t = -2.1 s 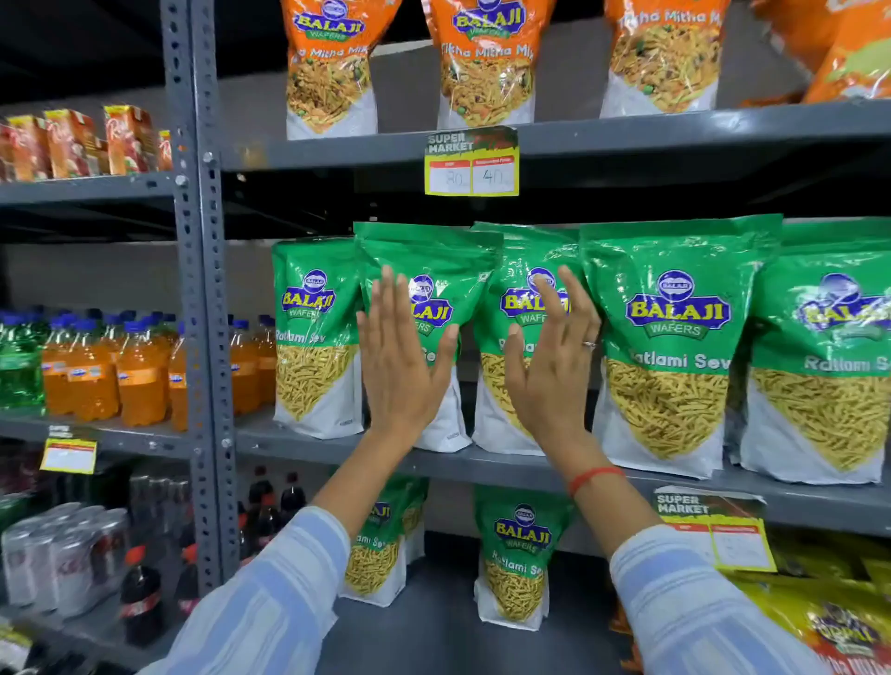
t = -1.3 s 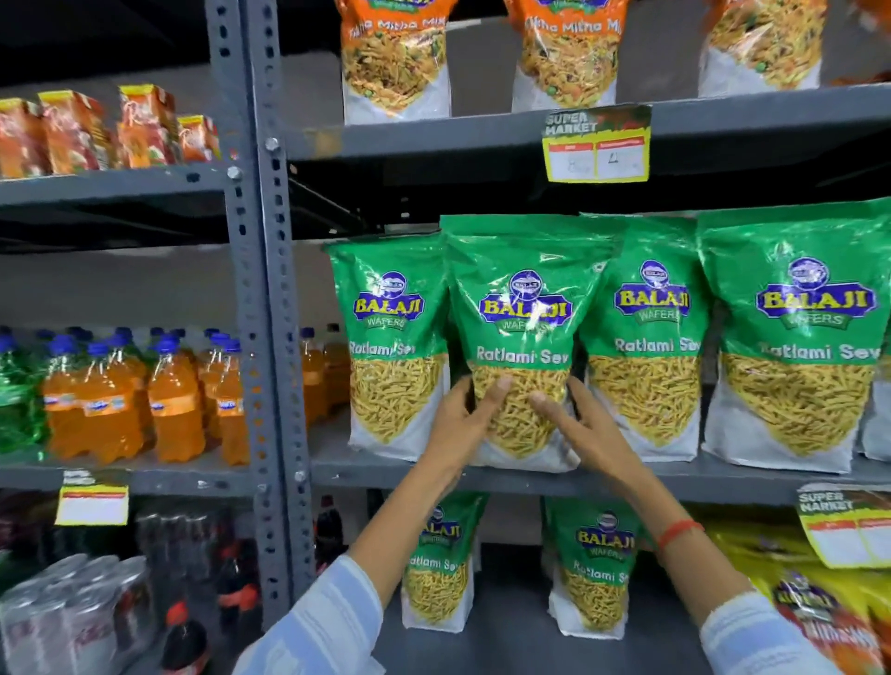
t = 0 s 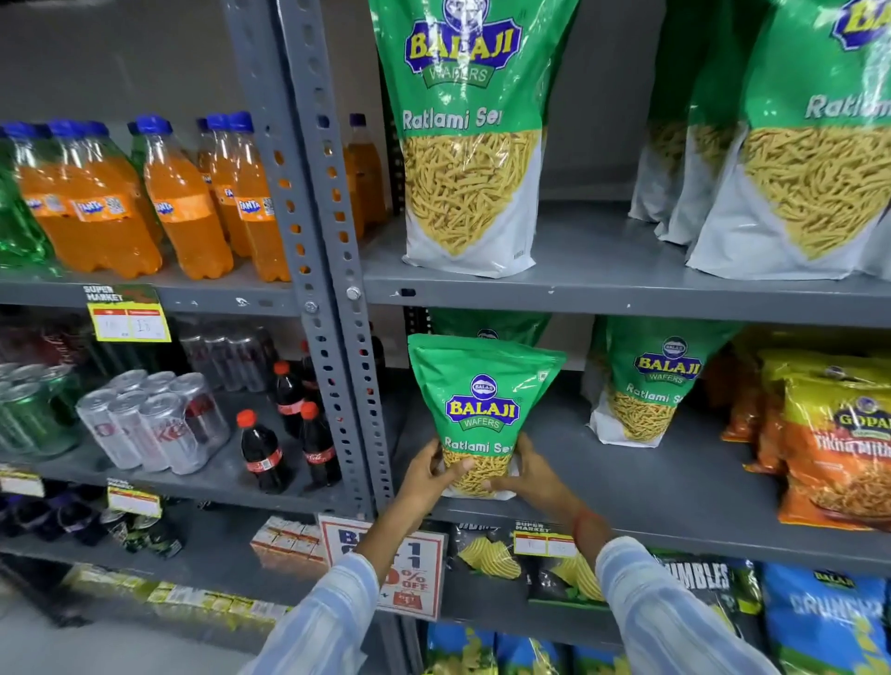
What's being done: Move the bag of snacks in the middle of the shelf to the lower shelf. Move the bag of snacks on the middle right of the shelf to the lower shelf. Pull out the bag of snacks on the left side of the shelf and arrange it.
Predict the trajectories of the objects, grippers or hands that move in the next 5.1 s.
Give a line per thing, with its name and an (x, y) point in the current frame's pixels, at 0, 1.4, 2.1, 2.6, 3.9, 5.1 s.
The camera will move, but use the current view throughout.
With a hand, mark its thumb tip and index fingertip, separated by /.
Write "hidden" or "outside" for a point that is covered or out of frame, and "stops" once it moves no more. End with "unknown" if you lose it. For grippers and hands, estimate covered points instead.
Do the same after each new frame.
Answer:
green Balaji Ratlami Sev bag: outside outside outside (755, 440) (748, 420) (748, 420)
left hand: (474, 466)/(462, 439) outside outside (751, 511)/(714, 478) (802, 298)/(752, 224) (432, 112)/(472, 143)
right hand: (487, 489)/(499, 435) outside outside (805, 538)/(804, 481) outside (454, 206)/(512, 135)

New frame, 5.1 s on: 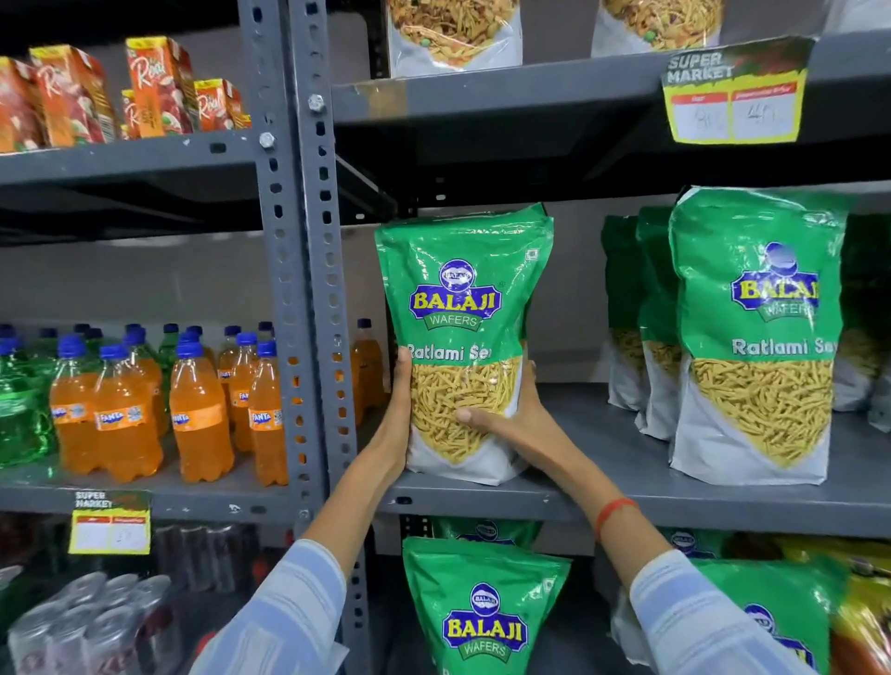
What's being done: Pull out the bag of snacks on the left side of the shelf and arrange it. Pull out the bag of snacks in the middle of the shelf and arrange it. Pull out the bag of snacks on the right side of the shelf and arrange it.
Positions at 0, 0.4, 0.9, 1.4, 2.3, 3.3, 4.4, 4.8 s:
left hand: (429, 357)/(463, 362) (461, 385)/(465, 370) (462, 389)/(466, 383) (517, 385)/(437, 326) (810, 413)/(705, 383) (824, 386)/(686, 327) outside outside
right hand: (448, 419)/(495, 350) (486, 425)/(478, 388) (483, 428)/(478, 383) (589, 352)/(597, 332) (799, 412)/(738, 369) (854, 362)/(849, 328) outside outside

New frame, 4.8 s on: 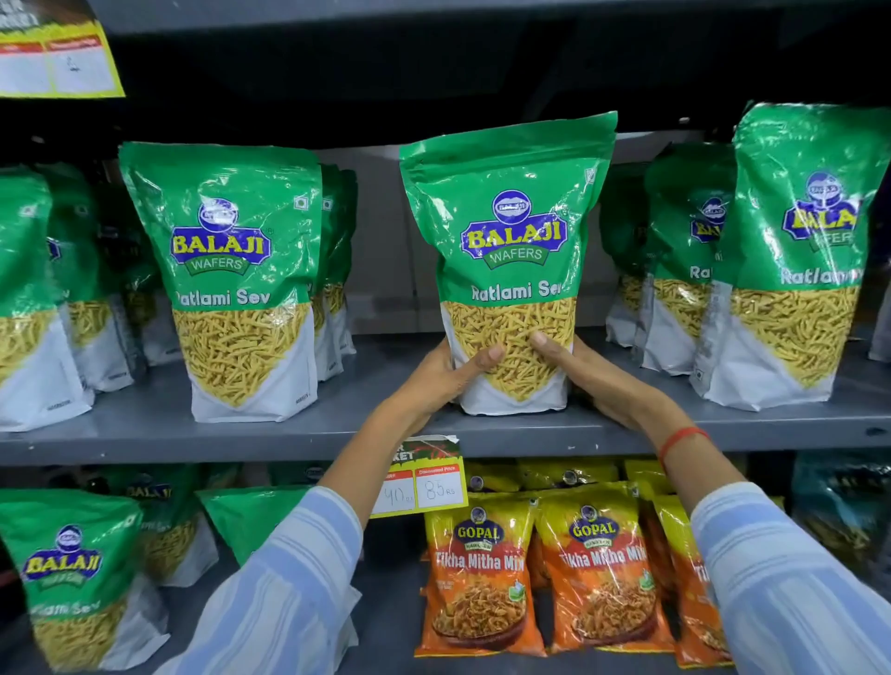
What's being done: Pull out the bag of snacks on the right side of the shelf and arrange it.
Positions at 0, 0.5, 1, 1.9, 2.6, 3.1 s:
green Balaji Ratlami Sev bag: (794, 259) (794, 259) (794, 259) (775, 262) (776, 260) (788, 260)
left hand: (510, 358)/(496, 334) (510, 349)/(443, 288) (721, 332)/(630, 259) (795, 357)/(706, 320) (775, 360)/(687, 320) (757, 338)/(681, 323)
right hand: (532, 341)/(519, 317) (565, 306)/(549, 311) (785, 297)/(846, 261) (798, 319)/(774, 307) (816, 324)/(762, 314) (827, 325)/(821, 296)

